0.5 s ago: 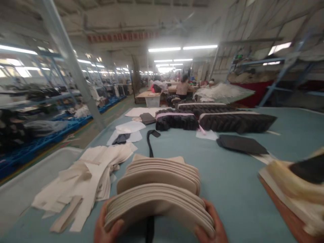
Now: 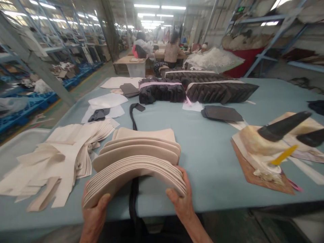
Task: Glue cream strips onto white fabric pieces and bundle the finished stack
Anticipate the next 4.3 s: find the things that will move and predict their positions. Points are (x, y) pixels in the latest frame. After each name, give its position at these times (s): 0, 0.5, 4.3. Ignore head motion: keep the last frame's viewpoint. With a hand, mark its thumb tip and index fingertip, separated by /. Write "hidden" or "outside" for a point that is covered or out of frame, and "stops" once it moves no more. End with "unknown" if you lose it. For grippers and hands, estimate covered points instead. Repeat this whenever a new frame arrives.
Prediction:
stack of cream and white fabric panels: (136, 168) (141, 173) (159, 174)
left hand: (106, 186)/(99, 178) (104, 191)/(103, 182) (115, 177)/(109, 174)
right hand: (172, 186)/(175, 169) (172, 189)/(173, 175) (194, 186)/(195, 179)

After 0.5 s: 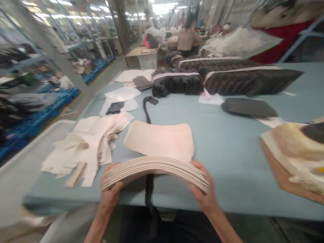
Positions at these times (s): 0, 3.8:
stack of cream and white fabric panels: (155, 166) (175, 168)
left hand: (121, 180)/(120, 171) (131, 168)/(125, 165)
right hand: (189, 185)/(188, 171) (213, 184)/(213, 177)

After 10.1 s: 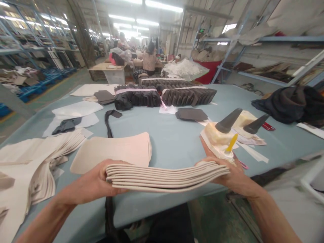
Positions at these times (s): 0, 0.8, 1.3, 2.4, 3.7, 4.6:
stack of cream and white fabric panels: (166, 178) (169, 129) (173, 133) (172, 133) (176, 130) (175, 128)
left hand: (130, 189)/(136, 180) (152, 129)/(159, 126) (156, 133)/(161, 134) (149, 129)/(160, 131) (179, 128)/(174, 125) (177, 125)/(174, 122)
right hand: (202, 172)/(198, 166) (196, 136)/(190, 129) (163, 121)/(164, 118) (169, 126)/(171, 125) (171, 140)/(169, 142) (161, 142)/(166, 136)

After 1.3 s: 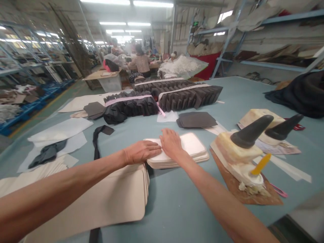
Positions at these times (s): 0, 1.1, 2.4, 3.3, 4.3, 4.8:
stack of cream and white fabric panels: (176, 150) (175, 149) (179, 144) (178, 140) (181, 144) (181, 144)
stack of cream and white fabric panels: (99, 201) (99, 201) (99, 201) (99, 201) (99, 201) (84, 224)
left hand: (154, 155)/(161, 154) (145, 149)/(159, 150) (182, 142)/(176, 137) (180, 138)/(175, 132) (58, 184)/(55, 181) (55, 210)/(68, 207)
right hand: (162, 136)/(163, 132) (170, 141)/(173, 137) (174, 160)/(172, 162) (162, 164)/(167, 154) (160, 164)/(164, 163) (116, 186)/(126, 179)

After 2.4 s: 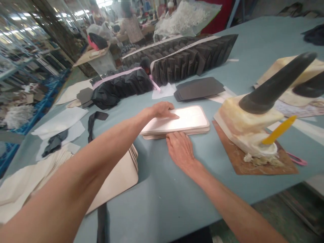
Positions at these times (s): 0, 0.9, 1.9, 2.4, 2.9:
left hand: (178, 119)/(172, 115) (176, 114)/(172, 109) (48, 173)/(54, 169) (55, 193)/(72, 188) outside/(49, 234)
right hand: (169, 139)/(168, 141) (157, 144)/(163, 133) (153, 144)/(159, 143) (108, 169)/(121, 161) (131, 196)/(147, 173)

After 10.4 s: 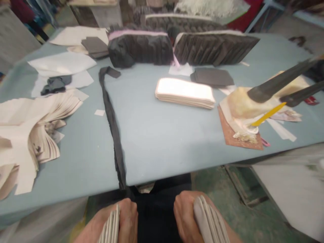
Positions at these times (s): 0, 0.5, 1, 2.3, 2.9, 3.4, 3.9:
stack of cream and white fabric panels: hidden hidden (158, 184) (184, 86) (188, 88) (185, 90) (185, 90)

